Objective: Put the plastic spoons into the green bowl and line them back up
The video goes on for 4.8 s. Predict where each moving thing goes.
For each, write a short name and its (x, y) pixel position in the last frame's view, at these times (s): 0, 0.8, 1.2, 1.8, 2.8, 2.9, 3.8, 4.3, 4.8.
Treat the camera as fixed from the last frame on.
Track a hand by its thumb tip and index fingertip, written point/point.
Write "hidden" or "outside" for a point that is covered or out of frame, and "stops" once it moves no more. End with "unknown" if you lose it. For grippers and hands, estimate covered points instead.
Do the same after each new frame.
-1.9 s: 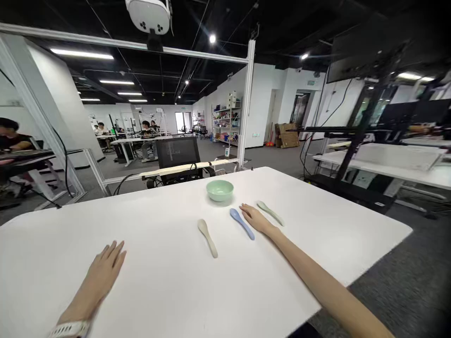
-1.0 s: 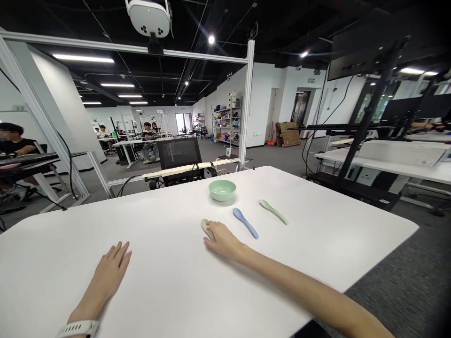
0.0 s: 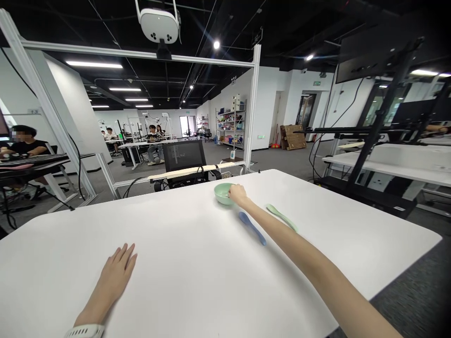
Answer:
beige plastic spoon: (228, 195) (231, 196) (231, 196) (229, 194) (211, 246) (211, 246) stops
blue plastic spoon: (252, 228) (252, 228) (252, 228) (252, 228) (252, 228) (252, 228) (245, 220) (283, 209) (252, 217)
green plastic spoon: (282, 217) (282, 217) (282, 217) (282, 217) (282, 217) (282, 217) (282, 217) (276, 214) (253, 225)
right hand: (230, 193)/(230, 193) (253, 217)/(247, 215) (255, 214)/(247, 212) (229, 193)/(229, 193) (211, 240)/(206, 236) (213, 240)/(207, 240) (241, 222)/(245, 217) (280, 214)/(284, 214) (251, 225)/(258, 226)

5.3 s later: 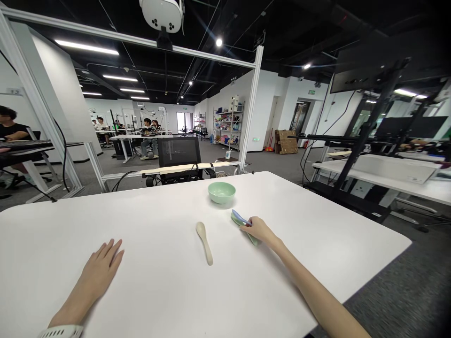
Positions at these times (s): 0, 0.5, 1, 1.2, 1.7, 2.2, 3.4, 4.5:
blue plastic spoon: (243, 221) (267, 212) (270, 214) (270, 214) (274, 218) stops
right hand: (241, 228)/(248, 229) (267, 213)/(268, 213) (270, 215)/(272, 216) (271, 216)/(272, 216) (248, 212)/(247, 209) (242, 226)/(240, 221) (241, 227)/(241, 221) (238, 224)/(241, 220)

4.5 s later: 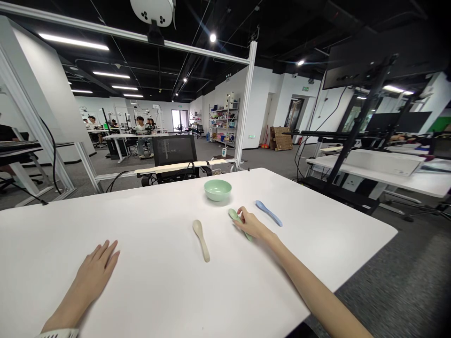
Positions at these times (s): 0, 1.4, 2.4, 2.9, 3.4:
beige plastic spoon: (202, 240) (202, 240) (212, 201) hidden hidden
right hand: (235, 221)/(237, 216) (238, 208)/(231, 203) (214, 207)/(212, 200) unknown

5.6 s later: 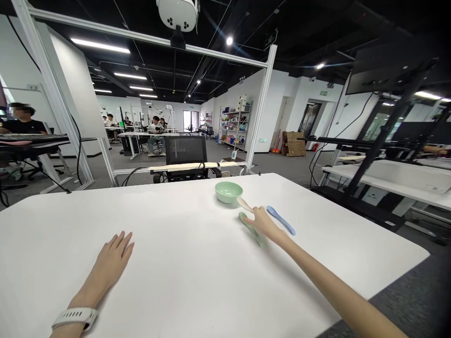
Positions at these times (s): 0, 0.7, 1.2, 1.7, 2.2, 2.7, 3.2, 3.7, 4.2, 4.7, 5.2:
beige plastic spoon: (247, 207) (214, 235) (211, 238) (248, 220) (250, 225) stops
green plastic spoon: (250, 227) (219, 232) (217, 236) stops
right hand: (245, 216)/(249, 215) (221, 240)/(222, 237) (216, 240)/(220, 236) (251, 223)/(249, 225) (252, 227)/(252, 227) (252, 227)/(253, 228) (250, 227)/(251, 228) (247, 222)/(248, 223) (217, 251)/(211, 238) stops

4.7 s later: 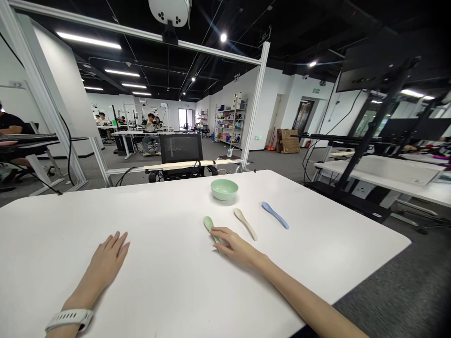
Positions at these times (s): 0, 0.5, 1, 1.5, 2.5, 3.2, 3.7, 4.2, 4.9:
beige plastic spoon: (246, 223) (246, 223) (246, 223) (246, 223) (246, 223) (230, 188) (227, 192) stops
right hand: (214, 245)/(207, 235) (213, 245)/(207, 235) (214, 244)/(207, 234) (233, 215)/(227, 208) (248, 210)/(244, 206) (234, 189)/(232, 186) (233, 185)/(232, 184) (251, 219)/(246, 215) (230, 189)/(229, 190)

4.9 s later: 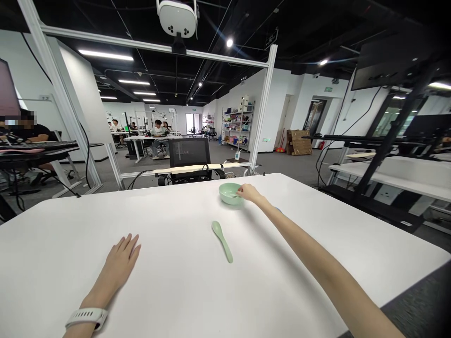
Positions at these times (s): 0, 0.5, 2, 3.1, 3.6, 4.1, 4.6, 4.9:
beige plastic spoon: (235, 195) (246, 198) (261, 229) stops
blue plastic spoon: (288, 221) (288, 221) (233, 221) (220, 239) (224, 240) stops
green plastic spoon: (223, 241) (223, 241) (223, 241) (274, 211) (282, 217) stops
left hand: (136, 247)/(136, 237) (137, 247)/(137, 237) (198, 234)/(200, 245) (217, 234)/(218, 243) (221, 235)/(224, 248) stops
right hand: (238, 193)/(237, 194) (250, 203)/(248, 207) (235, 229)/(235, 228) (273, 214)/(271, 207) (286, 220)/(282, 213) (284, 218)/(284, 220) stops

